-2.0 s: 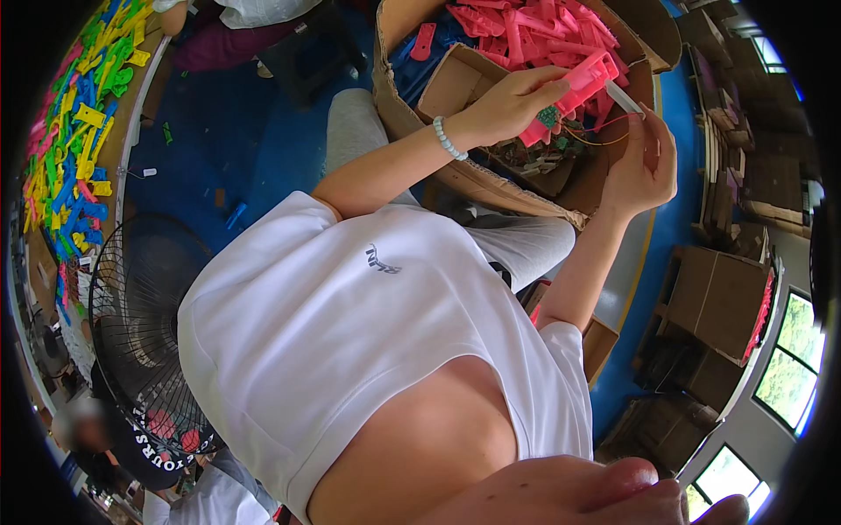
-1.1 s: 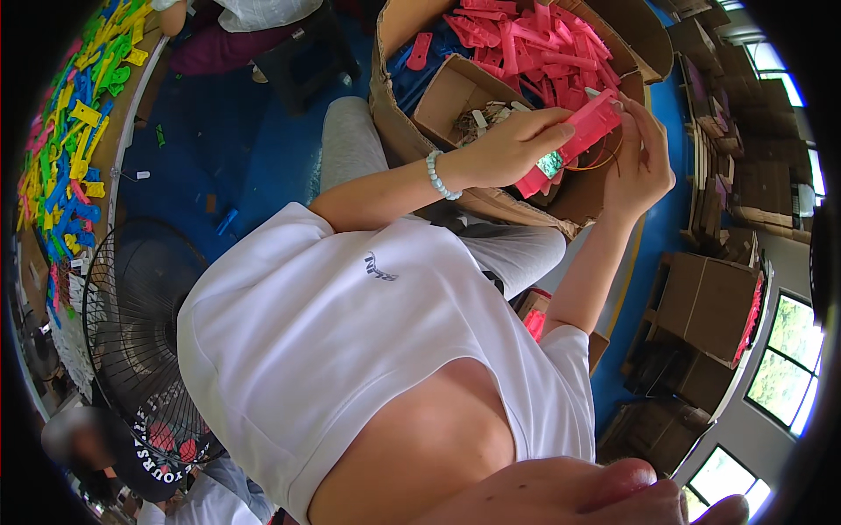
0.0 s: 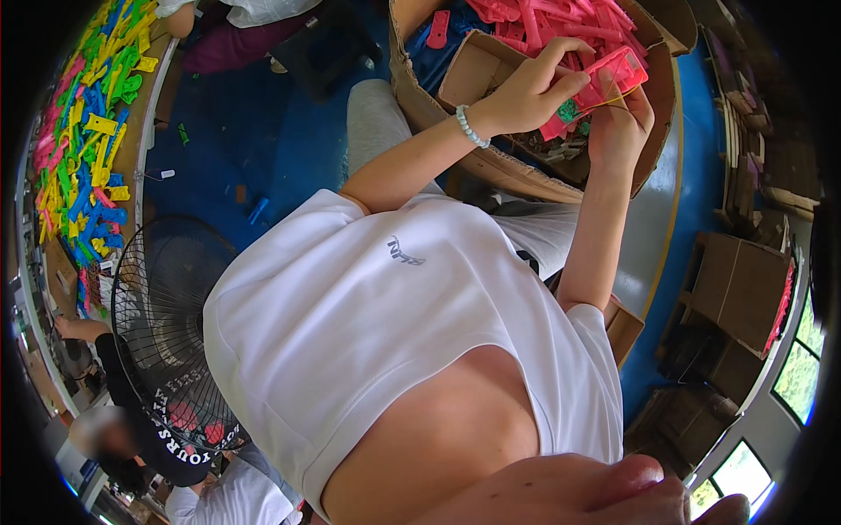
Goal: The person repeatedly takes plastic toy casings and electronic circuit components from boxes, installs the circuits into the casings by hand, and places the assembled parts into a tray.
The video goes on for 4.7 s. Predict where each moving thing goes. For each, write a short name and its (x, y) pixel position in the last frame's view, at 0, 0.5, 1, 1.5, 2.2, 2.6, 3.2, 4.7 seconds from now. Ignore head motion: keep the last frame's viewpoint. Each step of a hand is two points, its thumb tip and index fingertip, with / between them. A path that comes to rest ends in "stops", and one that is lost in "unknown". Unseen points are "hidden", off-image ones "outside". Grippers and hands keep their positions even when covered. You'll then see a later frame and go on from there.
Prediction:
pink plastic toy casing: (598, 88) (585, 67) (594, 71) (625, 169) (597, 330) (587, 338) (613, 319) hidden
green circuit board with wires: (568, 110) (567, 87) (578, 93) (607, 192) (594, 340) (583, 350) (609, 329) hidden
left hand: (584, 84)/(591, 57) (577, 56)/(584, 39) (580, 55)/(591, 41) (612, 174)/(623, 168) (581, 106)/(588, 106) (567, 93)/(573, 89) (581, 104)/(590, 98) (537, 14)/(542, 0)
right hand: (605, 72)/(610, 58) (572, 95)/(585, 87) (578, 110)/(584, 104) (578, 190)/(596, 191) (590, 343)/(594, 342) (585, 352)/(591, 349) (655, 278)/(662, 276) (601, 98)/(599, 91)

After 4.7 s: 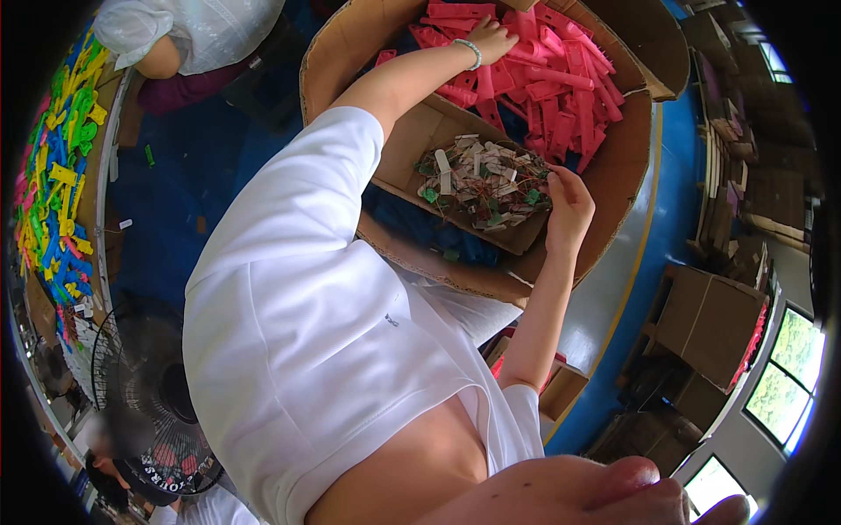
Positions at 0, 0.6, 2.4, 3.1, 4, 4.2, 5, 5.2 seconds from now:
pink plastic toy casing: hidden (503, 87) (482, 295) (466, 159) (445, 328) (443, 342) (489, 276) (510, 255)
green circuit board with wires: (535, 196) (547, 166) (526, 217) (482, 177) (478, 278) (478, 276) (481, 249) (491, 234)
left hand: (502, 52)/(511, 35) (502, 84)/(523, 77) (522, 183)/(540, 131) (495, 125)/(499, 96) (510, 265)/(538, 192) (505, 287)/(548, 253) (507, 218)/(507, 193) (515, 213)/(523, 179)
right hand: (552, 176)/(551, 166) (553, 180)/(561, 163) (498, 246)/(518, 230) (547, 247)/(561, 232) (589, 213)/(596, 200) (593, 213)/(599, 191) (549, 227)/(556, 186) (549, 194)/(559, 169)

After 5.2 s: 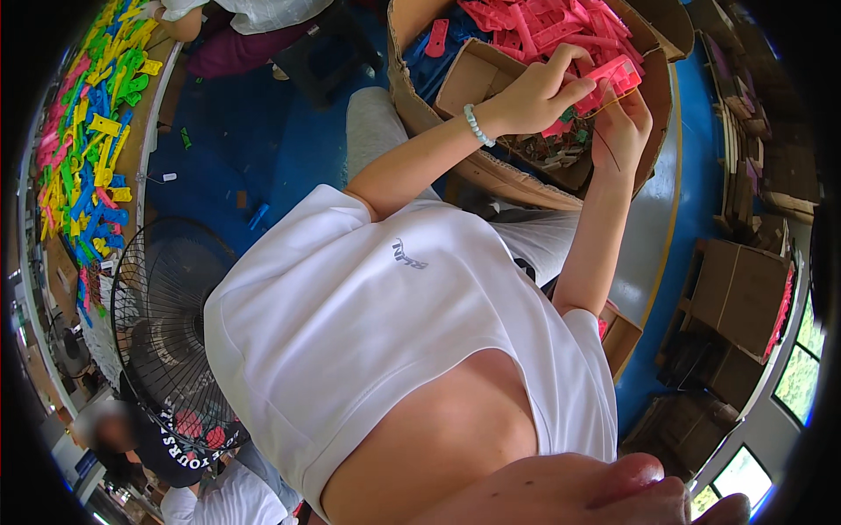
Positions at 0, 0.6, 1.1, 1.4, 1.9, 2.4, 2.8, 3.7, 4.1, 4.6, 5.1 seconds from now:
pink plastic toy casing: (598, 91) (601, 90) (632, 193) (630, 290) (601, 348) (602, 339) (631, 308) hidden hidden hidden hidden
green circuit board with wires: (569, 114) (578, 104) (608, 200) (610, 298) (595, 359) (596, 351) hidden hidden hidden hidden hidden
pink plastic toy casing: hidden hidden hidden hidden hidden hidden (615, 89) (522, 38) (516, 41) (567, 28) (582, 40)
green circuit board with wires: hidden hidden hidden hidden hidden hidden hidden hidden (580, 137) (581, 105) (601, 77)
left hand: (587, 89)/(586, 69) (597, 70)/(607, 64) (626, 172)/(632, 184) (615, 271)/(625, 266) (598, 138)/(601, 142) (590, 72)/(599, 68) (635, 75)/(636, 69) (521, 8)/(530, 14) (523, 21)/(528, 31) (574, 67)/(571, 36) (596, 88)/(592, 45)
right hand: (606, 81)/(608, 66) (586, 124)/(594, 109) (608, 216)/(628, 211) (605, 294)/(622, 301) (592, 356)/(600, 356) (602, 356)/(607, 354) (678, 243)/(688, 236) (567, 123)/(570, 118) (584, 120)/(587, 115) (620, 102)/(625, 90) (609, 91)/(616, 76)

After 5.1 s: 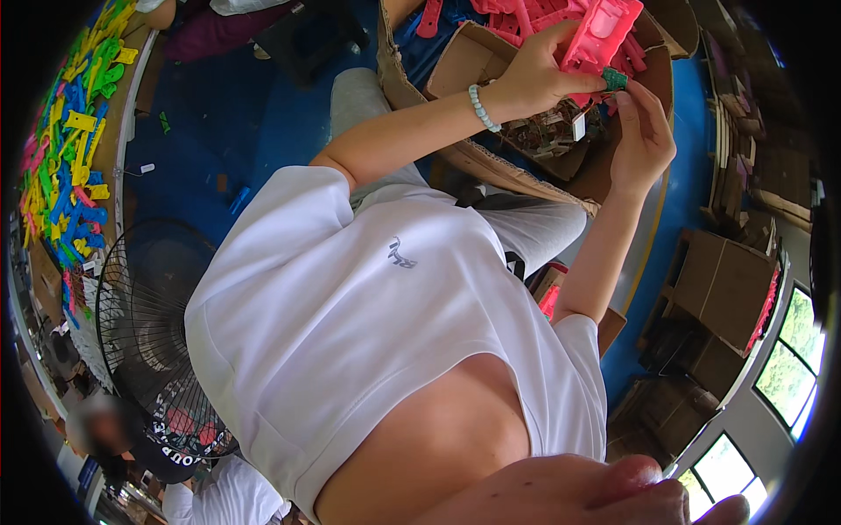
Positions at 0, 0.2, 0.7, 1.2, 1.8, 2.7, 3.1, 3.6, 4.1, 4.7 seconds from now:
pink plastic toy casing: (598, 39) (601, 46) (591, 35) (589, 50) (595, 56) (605, 68) (606, 66) (575, 35) (597, 114) (615, 141)
green circuit board with wires: (614, 80) (606, 96) (602, 86) (577, 75) (578, 79) (587, 88) (595, 81) (571, 52) (574, 135) (585, 164)
left hand: (608, 91)/(607, 45) (606, 96)/(603, 49) (604, 87)/(597, 39) (576, 46)/(585, 30) (578, 58)/(591, 34) (584, 65)/(598, 44) (590, 55)/(603, 31) (569, 30)/(576, 2) (594, 104)/(614, 91) (605, 116)/(634, 132)
right hand: (620, 94)/(629, 81) (621, 101)/(623, 91) (617, 96)/(618, 87) (597, 84)/(596, 74) (595, 81)/(599, 77) (604, 89)/(617, 83) (613, 101)/(623, 85) (605, 147)/(630, 119) (665, 90)/(675, 83) (649, 93)/(664, 84)

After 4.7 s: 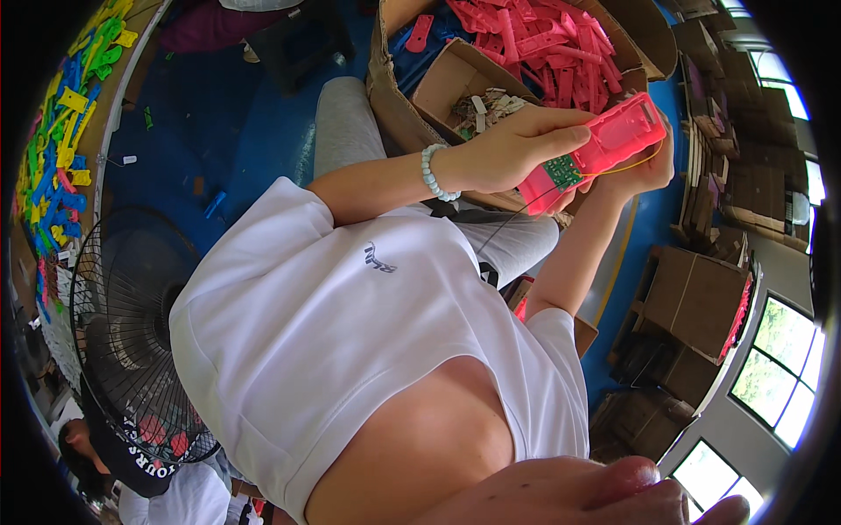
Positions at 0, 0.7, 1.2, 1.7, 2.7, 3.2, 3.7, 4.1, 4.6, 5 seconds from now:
pink plastic toy casing: (593, 151) (580, 123) (593, 173) (566, 346) (569, 343) hidden hidden hidden hidden hidden
green circuit board with wires: (564, 172) (548, 137) (570, 180) (557, 347) (566, 354) hidden hidden hidden hidden hidden
pink plastic toy casing: hidden hidden hidden hidden hidden (564, 78) (467, 58) (494, 72) (560, 87) (559, 90)
green circuit board with wires: hidden hidden hidden hidden hidden hidden hidden (546, 114) (580, 104) (591, 102)
left hand: (586, 126)/(611, 142) (567, 123)/(571, 99) (591, 164)/(600, 159) (555, 285)/(573, 277) (555, 78)/(553, 70) (596, 58)/(595, 42) (489, 34)/(483, 17) (519, 77)/(524, 66) (574, 106)/(574, 96) (582, 104)/(582, 97)
right hand: (625, 108)/(640, 101) (593, 118)/(601, 107) (606, 181)/(608, 163) (577, 348)/(582, 348) (583, 343)/(585, 344) (630, 180)/(633, 172) (537, 116)/(538, 109) (547, 116)/(547, 111) (591, 100)/(594, 87) (600, 111)/(600, 100)

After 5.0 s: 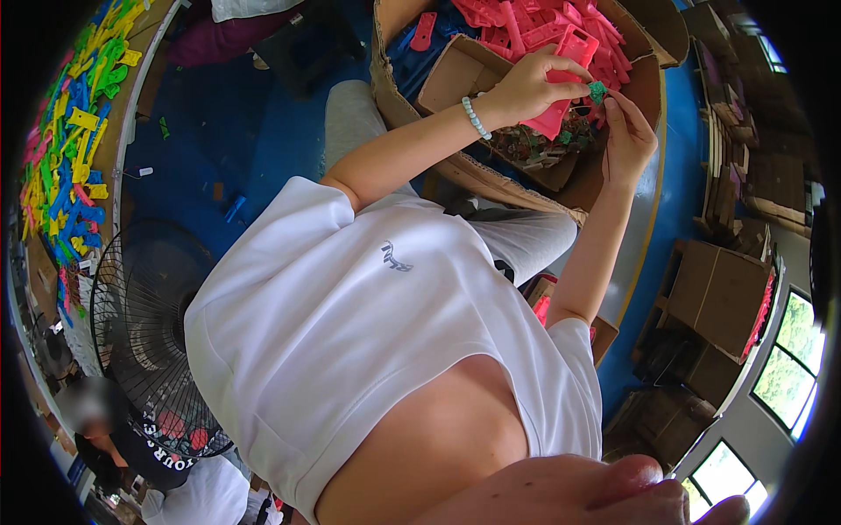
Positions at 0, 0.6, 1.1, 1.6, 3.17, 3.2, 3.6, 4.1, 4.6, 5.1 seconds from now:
pink plastic toy casing: (561, 81) (554, 66) (552, 66) (572, 72) (594, 91) (593, 89) (599, 70) (562, 96) (569, 101) (589, 115)
green circuit board with wires: (597, 92) (603, 91) (543, 90) (560, 92) (577, 110) (577, 107) (587, 86) (545, 108) (549, 119) (563, 138)
left hand: (586, 95)/(586, 87) (573, 68)/(575, 52) (551, 36)/(556, 11) (557, 77)/(574, 42) (575, 97)/(588, 64) (576, 95)/(588, 60) (575, 31)/(589, 11) (558, 72)/(581, 66) (565, 89)/(585, 73) (582, 106)/(603, 83)
right hand: (607, 100)/(606, 89) (615, 105)/(618, 93) (559, 94)/(561, 86) (575, 93)/(578, 87) (598, 114)/(609, 102) (600, 112)/(610, 101) (560, 130)/(564, 104) (634, 80)/(643, 76) (620, 87)/(628, 64) (604, 83)/(624, 67)

